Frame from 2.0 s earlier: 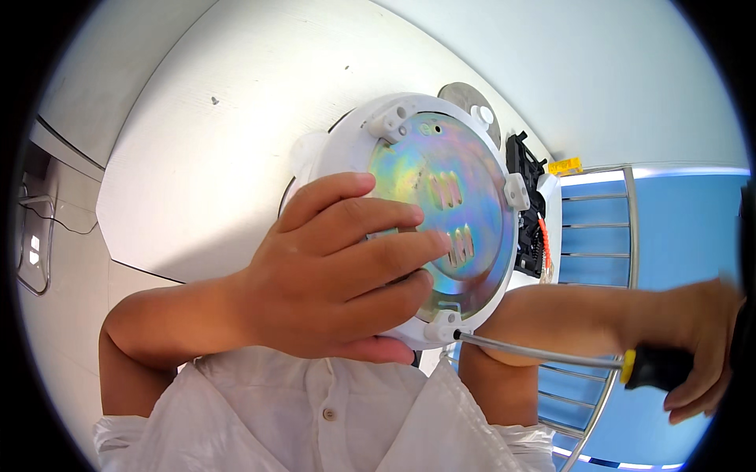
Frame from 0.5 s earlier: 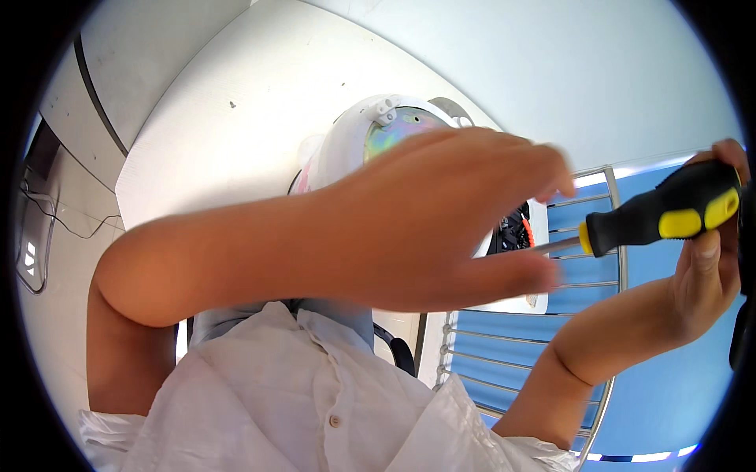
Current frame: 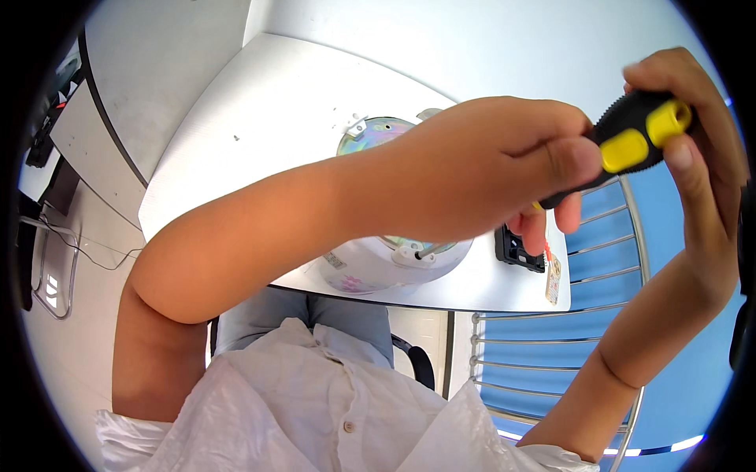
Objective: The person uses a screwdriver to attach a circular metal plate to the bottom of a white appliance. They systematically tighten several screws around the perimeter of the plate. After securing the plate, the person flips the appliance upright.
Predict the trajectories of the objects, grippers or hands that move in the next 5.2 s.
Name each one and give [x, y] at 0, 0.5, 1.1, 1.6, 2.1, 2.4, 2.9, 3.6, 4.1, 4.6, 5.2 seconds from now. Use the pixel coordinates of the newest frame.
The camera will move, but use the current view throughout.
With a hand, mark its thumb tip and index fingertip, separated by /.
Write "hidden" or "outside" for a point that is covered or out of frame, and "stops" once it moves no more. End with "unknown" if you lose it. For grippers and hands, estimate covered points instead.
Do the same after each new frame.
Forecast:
black and yellow screwdriver: [546, 201] [552, 220] [549, 219] [578, 141] [593, 126] [597, 128] [529, 187] [566, 171] [530, 207] [542, 204] [545, 211]
small metal screw: [236, 138] [236, 138] [236, 138] [236, 138] [236, 138] [236, 138] [236, 138] [236, 138] hidden hidden [291, 114]
left hand: [595, 160]/[567, 189] [683, 152]/[620, 185] [669, 156]/[601, 197] [655, 176]/[594, 151] [656, 159]/[597, 116] [643, 135]/[603, 136] [554, 187]/[515, 130] [603, 207]/[563, 203] [291, 69]/[305, 57] [230, 140]/[236, 138] [290, 119]/[283, 112]
right hand: [663, 135]/[637, 75] [658, 149]/[649, 121] [640, 149]/[635, 118] [633, 154]/[630, 117] [620, 159]/[619, 114] [634, 172]/[634, 125] [617, 163]/[624, 115] [571, 131]/[589, 84] [646, 122]/[641, 83] [668, 131]/[658, 83] [630, 116]/[695, 93]

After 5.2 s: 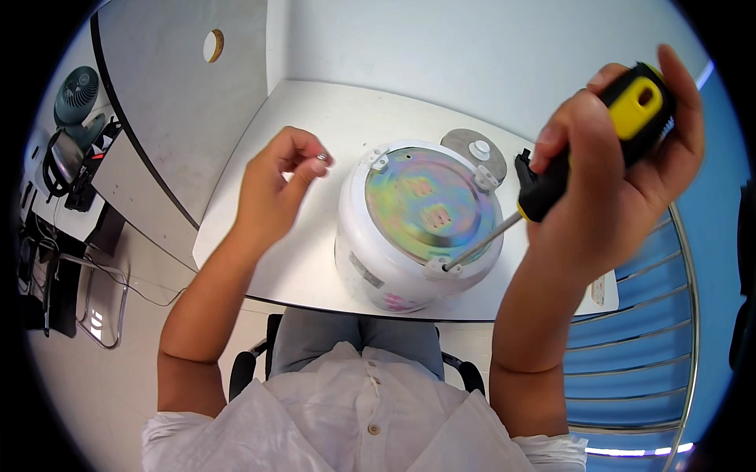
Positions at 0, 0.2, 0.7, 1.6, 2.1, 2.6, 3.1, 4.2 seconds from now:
black and yellow screwdriver: [528, 209] [531, 203] [632, 255] [637, 296] [634, 277] [606, 171] [584, 164] [609, 158]
white rice cooker with iridescent metal base plate: [418, 224] [418, 224] [418, 224] [428, 221] [392, 209] [358, 201] [361, 202] [352, 211]
small metal screw: [323, 157] [409, 202] [495, 270] [514, 236] [517, 256] [467, 210] [428, 237] [447, 293]
left hand: [321, 162]/[315, 157] [393, 202]/[388, 193] [436, 246]/[438, 238] [487, 265]/[492, 237] [385, 274]/[397, 265] [383, 265]/[368, 245] [341, 234]/[336, 216] [386, 278]/[388, 263]
right hand: [581, 102]/[651, 49] [595, 82]/[652, 42] [714, 276]/[726, 248] [691, 354]/[700, 315] [690, 308]/[699, 273] [692, 165]/[675, 120] [672, 95]/[647, 74] [640, 85]/[625, 76]

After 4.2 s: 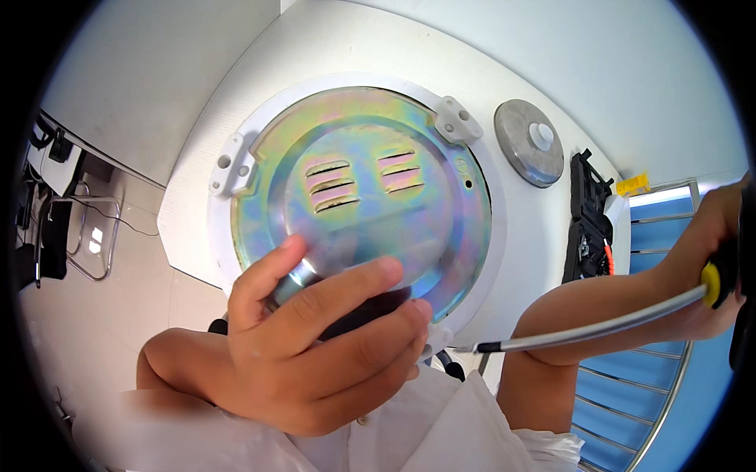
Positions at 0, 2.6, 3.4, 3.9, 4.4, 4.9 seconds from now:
black and yellow screwdriver: [709, 286] hidden [653, 418] [638, 429] [636, 402] hidden
white rice cooker with iridescent metal base plate: [358, 215] [351, 228] [345, 228] [347, 227] [345, 229] [347, 242]
left hand: [388, 350]/[396, 338] [405, 372]/[398, 347] [417, 368]/[404, 347] [412, 368]/[407, 350] [411, 365]/[407, 350] [410, 343]/[412, 333]

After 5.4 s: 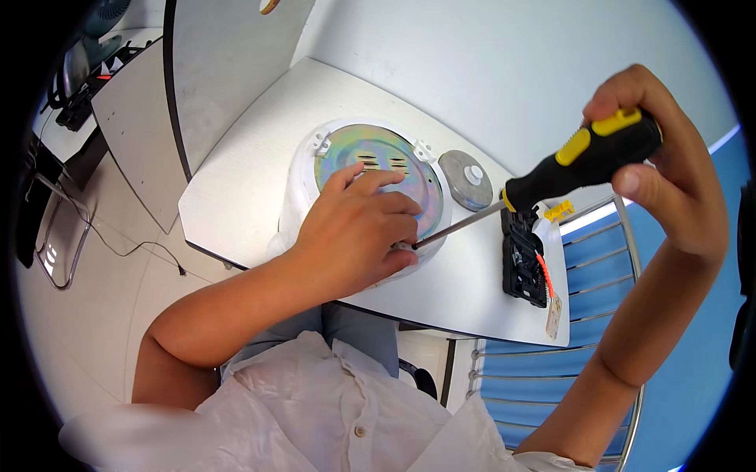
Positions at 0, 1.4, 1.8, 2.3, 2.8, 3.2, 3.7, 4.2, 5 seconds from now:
left hand: [404, 259]/[402, 245] [400, 266]/[403, 248] [401, 267]/[403, 250] [402, 261]/[404, 245] [398, 264]/[401, 245] [396, 265]/[398, 245] [389, 257]/[394, 243] [384, 249]/[396, 241] [588, 131]/[565, 131]
right hand: [609, 182]/[598, 106] [661, 172]/[679, 162] [637, 157]/[619, 50] [603, 112]/[590, 35] [598, 117]/[599, 88] [585, 97]/[580, 74] [575, 139]/[581, 109] [559, 128]/[576, 107] [593, 87]/[585, 68]

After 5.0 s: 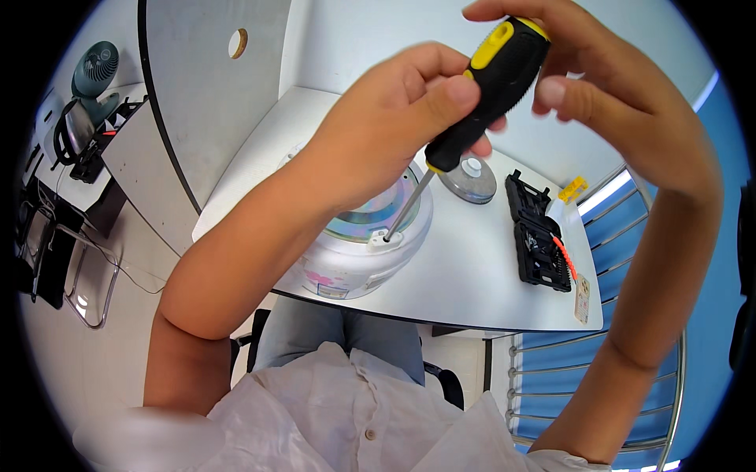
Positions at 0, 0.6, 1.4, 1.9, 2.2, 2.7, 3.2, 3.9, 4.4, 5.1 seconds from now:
black and yellow screwdriver: [437, 163] [458, 107] [438, 171] [545, 193] [548, 200] [553, 210] [494, 169] [442, 152] [471, 168] [465, 173]
white rice cooker with iridescent metal base plate: [360, 222] [360, 222] [360, 222] [335, 179] [347, 176] [352, 171] [351, 179] [365, 192] [361, 200] [359, 206]
left hand: [485, 72]/[492, 88] [482, 74]/[487, 87] [336, 242]/[334, 208] [354, 269]/[341, 228] [379, 266]/[363, 238] [378, 259]/[361, 232] [378, 269]/[363, 235] [367, 268]/[351, 230] [369, 266]/[355, 229] [393, 248]/[394, 235]
right hand: [439, 24]/[468, 14] [459, 48]/[482, 53] [584, 59]/[550, 61] [617, 66]/[549, 32] unknown

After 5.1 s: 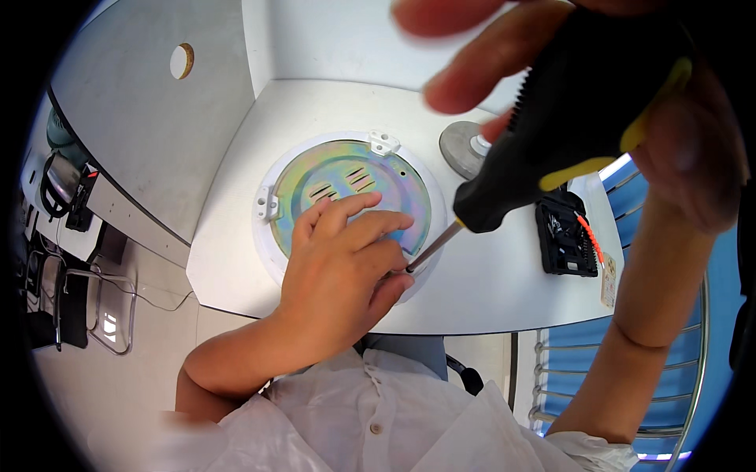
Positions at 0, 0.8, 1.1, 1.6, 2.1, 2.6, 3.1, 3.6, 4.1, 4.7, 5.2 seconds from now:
black and yellow screwdriver: [472, 212] [594, 133] [605, 184] [557, 197] [486, 177] [437, 213] [477, 218] [511, 178] [510, 173] [527, 175] [508, 148]
left hand: [391, 284]/[391, 272] [396, 296]/[389, 289] [387, 307]/[372, 295] [390, 309]/[380, 293] [386, 303]/[380, 294] [436, 256]/[429, 177] [505, 20]/[558, 120] [642, 140]/[568, 92] [599, 175]/[552, 116] [588, 210]/[553, 164] [580, 172]/[531, 140]
right hand: [555, 65]/[525, 9] [693, 62]/outside [665, 123]/[650, 108] [651, 94]/[613, 64] [670, 46]/outside unknown

